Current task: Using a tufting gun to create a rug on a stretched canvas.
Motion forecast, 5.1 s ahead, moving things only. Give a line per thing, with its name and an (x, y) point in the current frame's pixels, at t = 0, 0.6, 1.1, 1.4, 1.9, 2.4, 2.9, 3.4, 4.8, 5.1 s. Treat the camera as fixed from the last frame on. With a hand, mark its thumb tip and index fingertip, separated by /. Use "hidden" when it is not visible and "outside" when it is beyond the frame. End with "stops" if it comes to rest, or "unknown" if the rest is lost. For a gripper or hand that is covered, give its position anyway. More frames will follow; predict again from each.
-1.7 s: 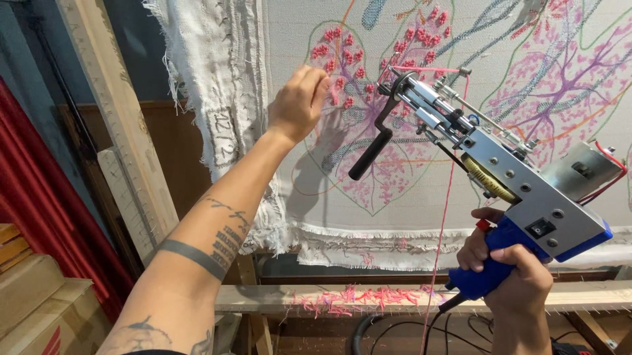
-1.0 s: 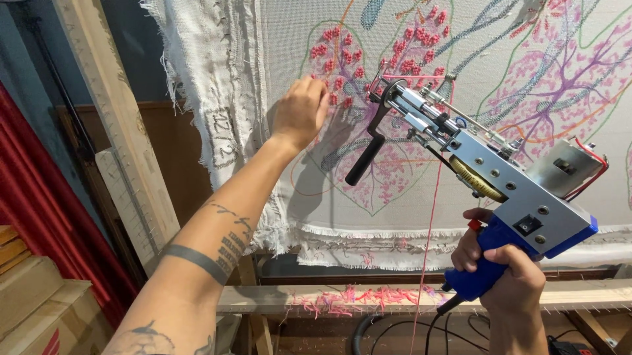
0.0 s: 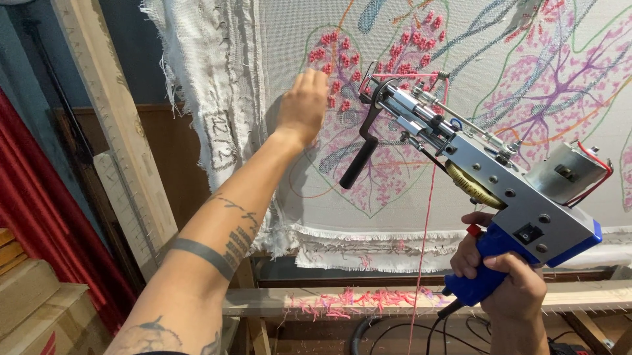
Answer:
blue and silver tufting gun: (497, 181) (492, 184) (498, 187) (506, 187) (501, 191) (458, 204) (440, 208) (432, 211) (423, 213) (424, 217)
pink yarn strand: (429, 205) (425, 210) (426, 213) (432, 214) (424, 217) (379, 240) (363, 242) (354, 245) (349, 243) (350, 241)
left hand: (319, 83)/(323, 86) (332, 107)/(336, 99) (344, 145)/(340, 104) (346, 155)/(344, 111) (353, 148)/(347, 130) (377, 207)/(385, 208) (370, 228)/(369, 227) (360, 234)/(356, 236) (352, 211)/(360, 219) (356, 211)/(365, 224)
right hand: (493, 259)/(465, 217) (491, 264)/(463, 222) (498, 267)/(469, 224) (503, 269)/(473, 225) (519, 264)/(480, 223) (499, 264)/(459, 232) (482, 264)/(449, 231) (474, 264)/(447, 240) (445, 255)/(446, 259) (448, 261)/(444, 258)

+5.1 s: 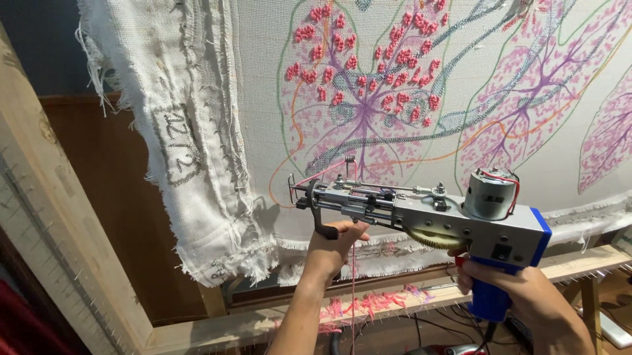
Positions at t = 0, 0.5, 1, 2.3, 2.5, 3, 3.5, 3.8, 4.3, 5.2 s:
blue and silver tufting gun: (439, 221) (453, 226) (484, 185) (446, 152) (437, 149) (385, 139) (386, 128) (403, 123) (470, 128) (439, 138)
pink yarn strand: (354, 256) (354, 263) (378, 252) (337, 229) (335, 227) (317, 221) (315, 213) (321, 215) (349, 224) (338, 232)
left hand: (364, 221)/(368, 233) (368, 223)/(370, 234) (373, 211)/(367, 201) (339, 191)/(333, 185) (338, 187)/(332, 183) (330, 164)/(328, 169) (301, 168)/(316, 162) (323, 161)/(328, 158) (343, 174)/(353, 176) (348, 177)/(358, 178)
right hand: (469, 267)/(459, 263) (488, 287)/(471, 274) (522, 285)/(504, 252) (470, 251)/(450, 218) (456, 244)/(437, 213) (391, 222)/(381, 198) (388, 207)/(382, 184) (415, 212)/(399, 180) (502, 229)/(473, 195) (472, 237)/(450, 204)

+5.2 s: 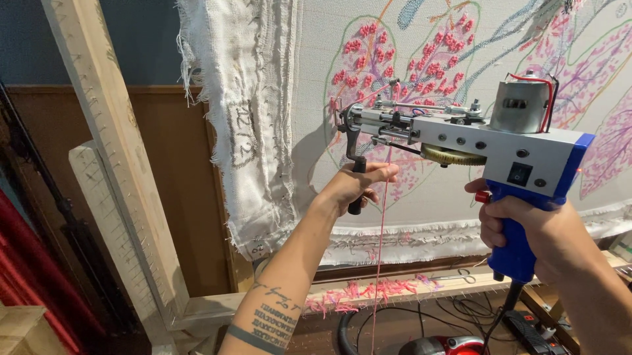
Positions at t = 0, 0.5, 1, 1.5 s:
blue and silver tufting gun: (469, 143) (473, 146) (447, 137) (438, 137)
pink yarn strand: (383, 211) (386, 212) (375, 207) (370, 203)
left hand: (394, 169)/(395, 171) (393, 170)/(394, 173) (382, 160)/(381, 164) (373, 154)/(373, 156)
right hand: (492, 214)/(475, 191) (495, 219)/(475, 195) (463, 204)/(451, 182) (446, 200)/(435, 183)

